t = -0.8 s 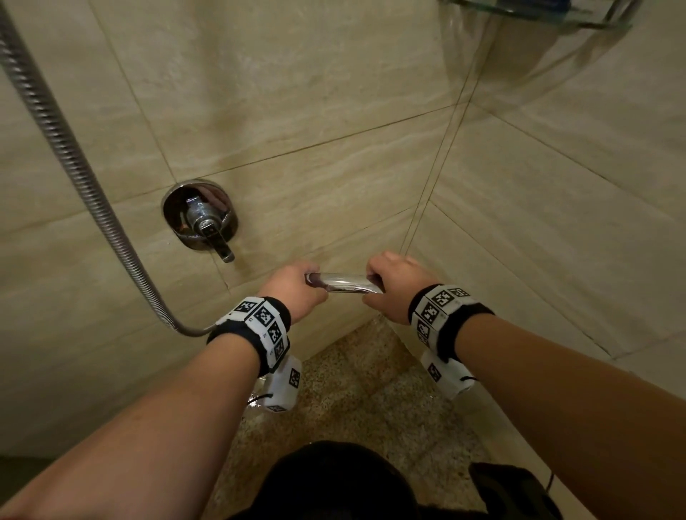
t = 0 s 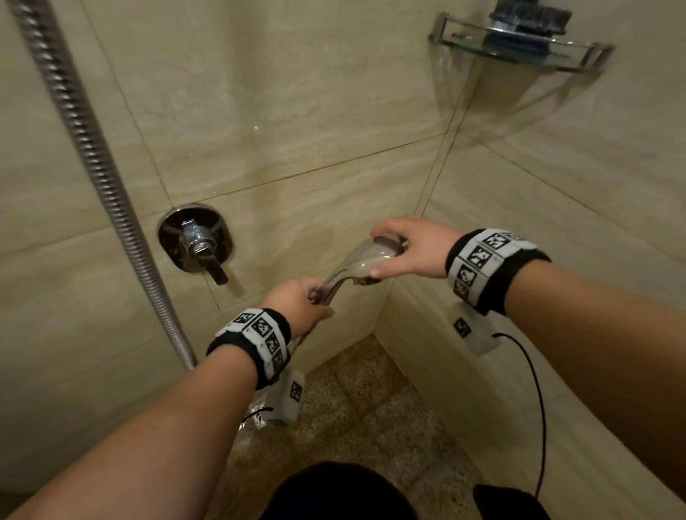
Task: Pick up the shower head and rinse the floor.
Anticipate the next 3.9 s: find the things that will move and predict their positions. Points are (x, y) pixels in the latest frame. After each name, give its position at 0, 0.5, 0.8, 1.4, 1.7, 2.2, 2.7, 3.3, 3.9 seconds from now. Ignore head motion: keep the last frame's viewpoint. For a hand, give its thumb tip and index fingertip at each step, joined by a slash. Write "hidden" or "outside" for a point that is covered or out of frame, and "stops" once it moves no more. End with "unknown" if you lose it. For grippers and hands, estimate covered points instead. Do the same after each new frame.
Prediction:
chrome handheld shower head: (352, 268) (370, 210) (385, 186) outside outside hidden hidden hidden hidden
left hand: (335, 308)/(331, 301) (369, 261)/(369, 259) (381, 214)/(378, 220) (415, 73)/(398, 87) outside outside unknown
right hand: (367, 267)/(370, 231) (375, 176)/(400, 154) (376, 145)/(417, 118) outside unknown

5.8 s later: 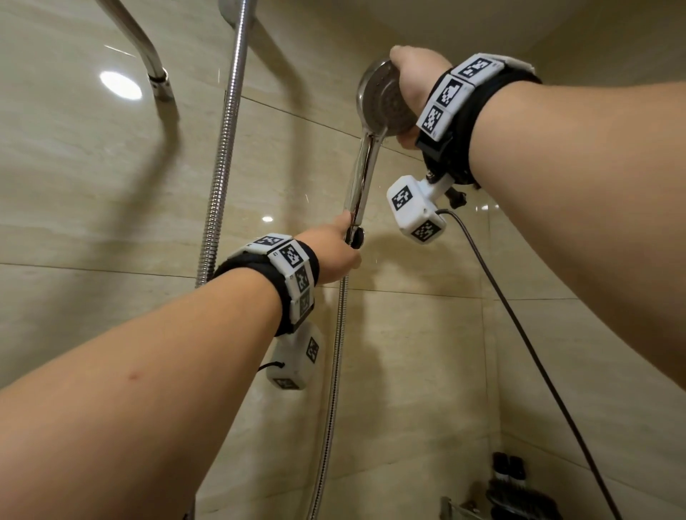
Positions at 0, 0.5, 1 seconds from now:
chrome handheld shower head: (373, 139) (378, 143) (387, 148)
left hand: (356, 255)/(348, 205) (337, 259)/(349, 217) (348, 267)/(349, 226)

